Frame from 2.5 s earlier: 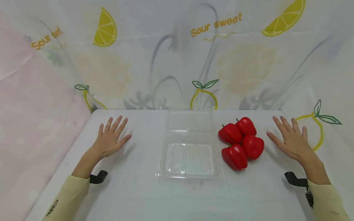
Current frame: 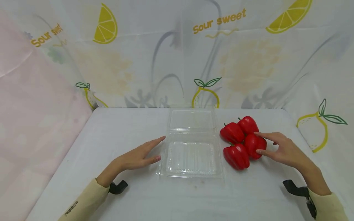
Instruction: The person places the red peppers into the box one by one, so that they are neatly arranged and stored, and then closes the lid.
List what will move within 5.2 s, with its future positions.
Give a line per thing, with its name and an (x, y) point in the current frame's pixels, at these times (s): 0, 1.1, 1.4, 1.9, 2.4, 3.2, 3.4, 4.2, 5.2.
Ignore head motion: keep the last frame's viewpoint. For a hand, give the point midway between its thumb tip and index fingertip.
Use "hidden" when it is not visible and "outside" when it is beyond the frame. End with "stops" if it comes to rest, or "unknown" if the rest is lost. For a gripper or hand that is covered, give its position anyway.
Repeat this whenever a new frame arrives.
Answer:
red bell pepper: (255, 146) (258, 147) (259, 147) (263, 145) (261, 140) (245, 135) (241, 135) (222, 138) (195, 151)
right hand: (254, 145) (258, 148) (259, 150) (264, 147) (264, 142) (248, 138) (244, 138) (224, 140) (195, 153)

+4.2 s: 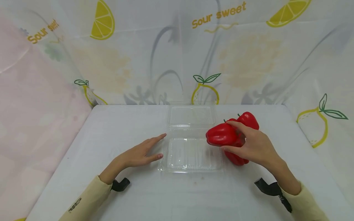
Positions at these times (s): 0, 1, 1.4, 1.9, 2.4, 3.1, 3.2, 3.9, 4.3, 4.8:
red bell pepper: (222, 135) (195, 148) (187, 153) (184, 156) (180, 157) stops
right hand: (223, 137) (194, 149) (186, 154) (182, 159) (179, 159) (180, 160) (181, 159) (202, 148) (212, 147) (226, 146)

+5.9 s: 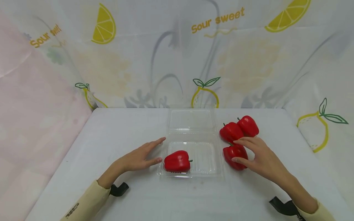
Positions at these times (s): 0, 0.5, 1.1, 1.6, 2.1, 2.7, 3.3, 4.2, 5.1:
red bell pepper: (236, 156) (236, 157) (236, 157) (239, 159) (242, 159) (243, 159) (242, 157) (229, 150) (208, 156)
right hand: (232, 154) (231, 156) (233, 159) (238, 162) (239, 162) (239, 161) (240, 158) (229, 151) (206, 157)

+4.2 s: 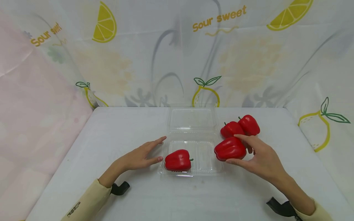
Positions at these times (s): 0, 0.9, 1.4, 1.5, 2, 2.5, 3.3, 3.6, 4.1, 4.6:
red bell pepper: (230, 149) (209, 156) (205, 159) stops
right hand: (230, 151) (207, 156) (203, 160) (203, 161) (203, 161) (205, 162) (205, 162) (207, 159) (222, 147) (230, 139)

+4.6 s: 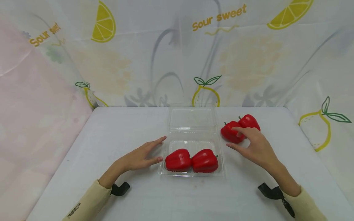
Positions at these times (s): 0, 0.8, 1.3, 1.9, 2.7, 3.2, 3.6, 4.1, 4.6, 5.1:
right hand: (230, 139) (240, 129) (243, 124) (243, 124) (244, 126) (245, 126) (248, 129) (253, 129) stops

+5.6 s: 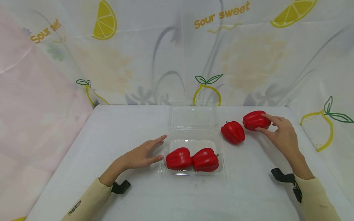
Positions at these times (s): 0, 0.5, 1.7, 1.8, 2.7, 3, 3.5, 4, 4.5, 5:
red bell pepper: (256, 121) (249, 118) (214, 125) (212, 125) (192, 129) (188, 132) (182, 135) (180, 137) (180, 140) (179, 140)
right hand: (259, 123) (251, 120) (217, 126) (214, 127) (194, 132) (189, 135) (182, 139) (180, 141) stops

